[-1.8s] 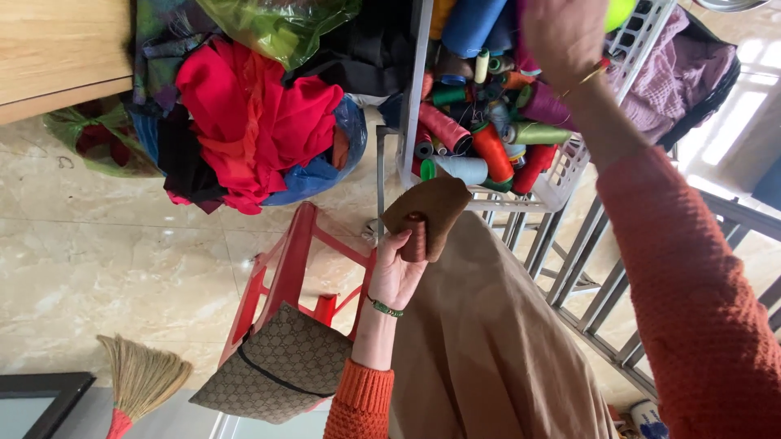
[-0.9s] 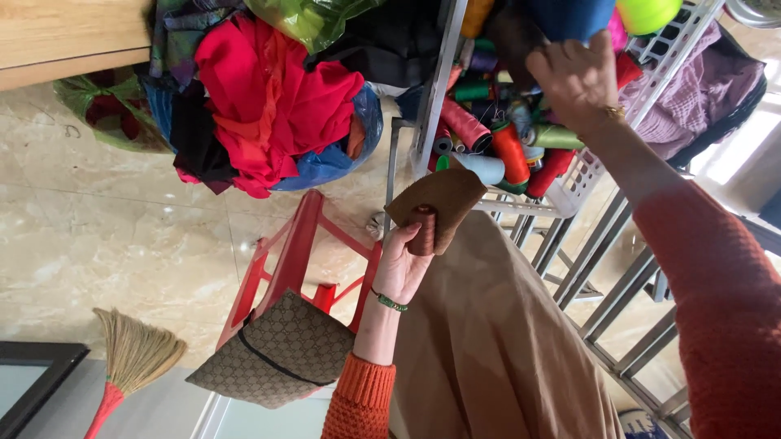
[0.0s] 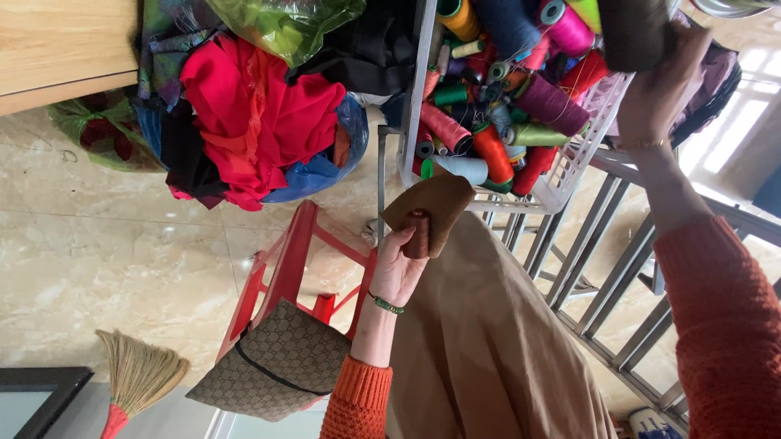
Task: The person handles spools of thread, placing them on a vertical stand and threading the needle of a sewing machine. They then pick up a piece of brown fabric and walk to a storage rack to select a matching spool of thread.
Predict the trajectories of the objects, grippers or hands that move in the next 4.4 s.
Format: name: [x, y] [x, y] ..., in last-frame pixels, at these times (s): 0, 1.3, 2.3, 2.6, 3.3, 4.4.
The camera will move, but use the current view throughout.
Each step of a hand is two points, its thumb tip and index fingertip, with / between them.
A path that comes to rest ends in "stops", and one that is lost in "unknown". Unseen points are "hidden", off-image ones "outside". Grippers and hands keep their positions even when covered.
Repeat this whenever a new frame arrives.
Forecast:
brown fabric piece: [433, 201] [416, 197] [393, 215] [400, 213] [412, 204] [400, 210]
small brown thread spool: [416, 235] [407, 231] [382, 245] [390, 244] [408, 238] [391, 244]
light blue thread spool: [458, 169] hidden [509, 71] [495, 70] [464, 66] [469, 90]
salmon pink thread spool: [445, 128] [437, 128] hidden hidden [499, 69] [472, 91]
left hand: [413, 230]/[411, 210] [401, 229]/[399, 214] [378, 242]/[376, 228] [386, 243]/[384, 228] [406, 238]/[400, 212] [390, 243]/[386, 222]
right hand: [657, 59]/[666, 40] [440, 200]/[413, 149] [520, 62]/[508, 51] unknown

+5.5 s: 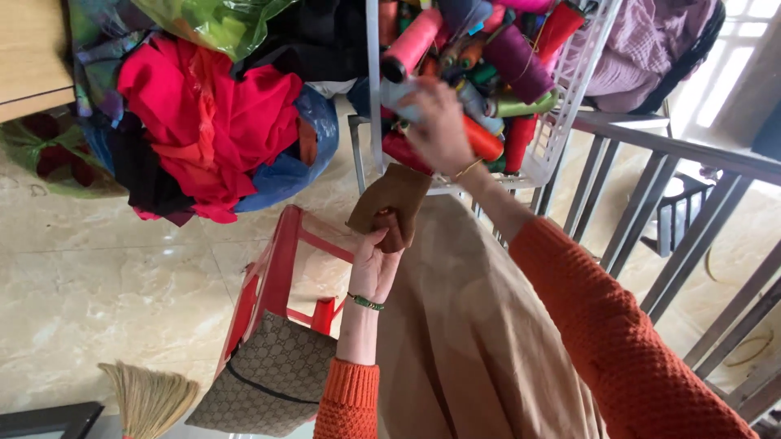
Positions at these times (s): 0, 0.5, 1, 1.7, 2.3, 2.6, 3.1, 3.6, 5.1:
brown fabric piece: [393, 198] [394, 191] [400, 186] [433, 148] [412, 158] [416, 159] [423, 155] [421, 205] [393, 233]
small brown thread spool: [389, 230] [386, 229] [393, 220] [422, 189] [403, 192] [405, 190] [410, 186] [400, 232] [373, 265]
white plastic basket of thread spools: [478, 85] [478, 85] [478, 85] [478, 85] [478, 85] [478, 85] [478, 85] [478, 85] [491, 17]
light blue thread spool: [400, 98] [394, 128] stops
salmon pink thread spool: [412, 44] [412, 44] [412, 44] [412, 44] [412, 44] [412, 44] [429, 80] [461, 78] [434, 13]
orange thread spool: [482, 140] [473, 134] stops
left hand: [387, 231]/[381, 207] [384, 228]/[379, 208] [393, 220]/[387, 195] [422, 185]/[420, 157] [403, 190]/[400, 168] [407, 184]/[406, 163] [410, 183]/[411, 160] [400, 234]/[405, 218] [370, 262]/[372, 241]
right hand: [414, 131]/[404, 101] [438, 113]/[431, 96] [477, 47]/[465, 48] [485, 68]/[476, 71] [484, 73]/[483, 75] [461, 107]/[456, 89] [424, 90]/[396, 70] [445, 83]/[456, 49] [497, 145]/[480, 150]

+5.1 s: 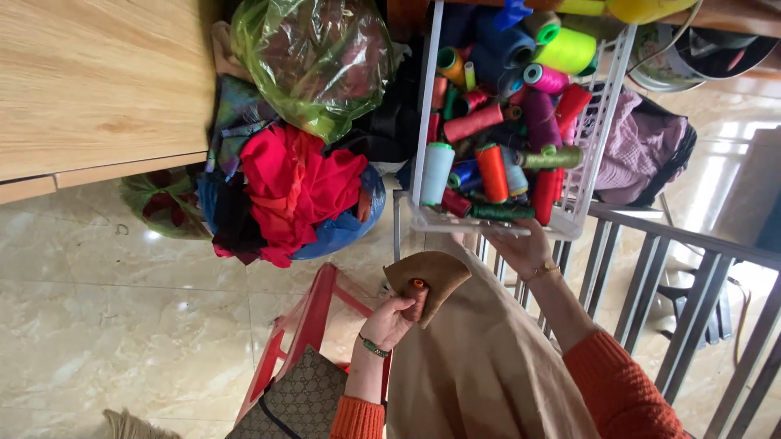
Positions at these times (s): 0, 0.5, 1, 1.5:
brown fabric piece: [433, 274] [441, 269] [445, 248] [443, 181]
small brown thread spool: [415, 300] [426, 298] [430, 277] [436, 212]
white plastic basket of thread spools: [512, 128] [518, 59] [515, 60] [513, 68]
left hand: [413, 297]/[416, 280] [425, 296]/[423, 287] [429, 278]/[429, 263] [435, 208]/[431, 194]
right hand: [517, 214]/[503, 218] [542, 93]/[523, 103] [487, 98]/[484, 80] [502, 80]/[511, 80]

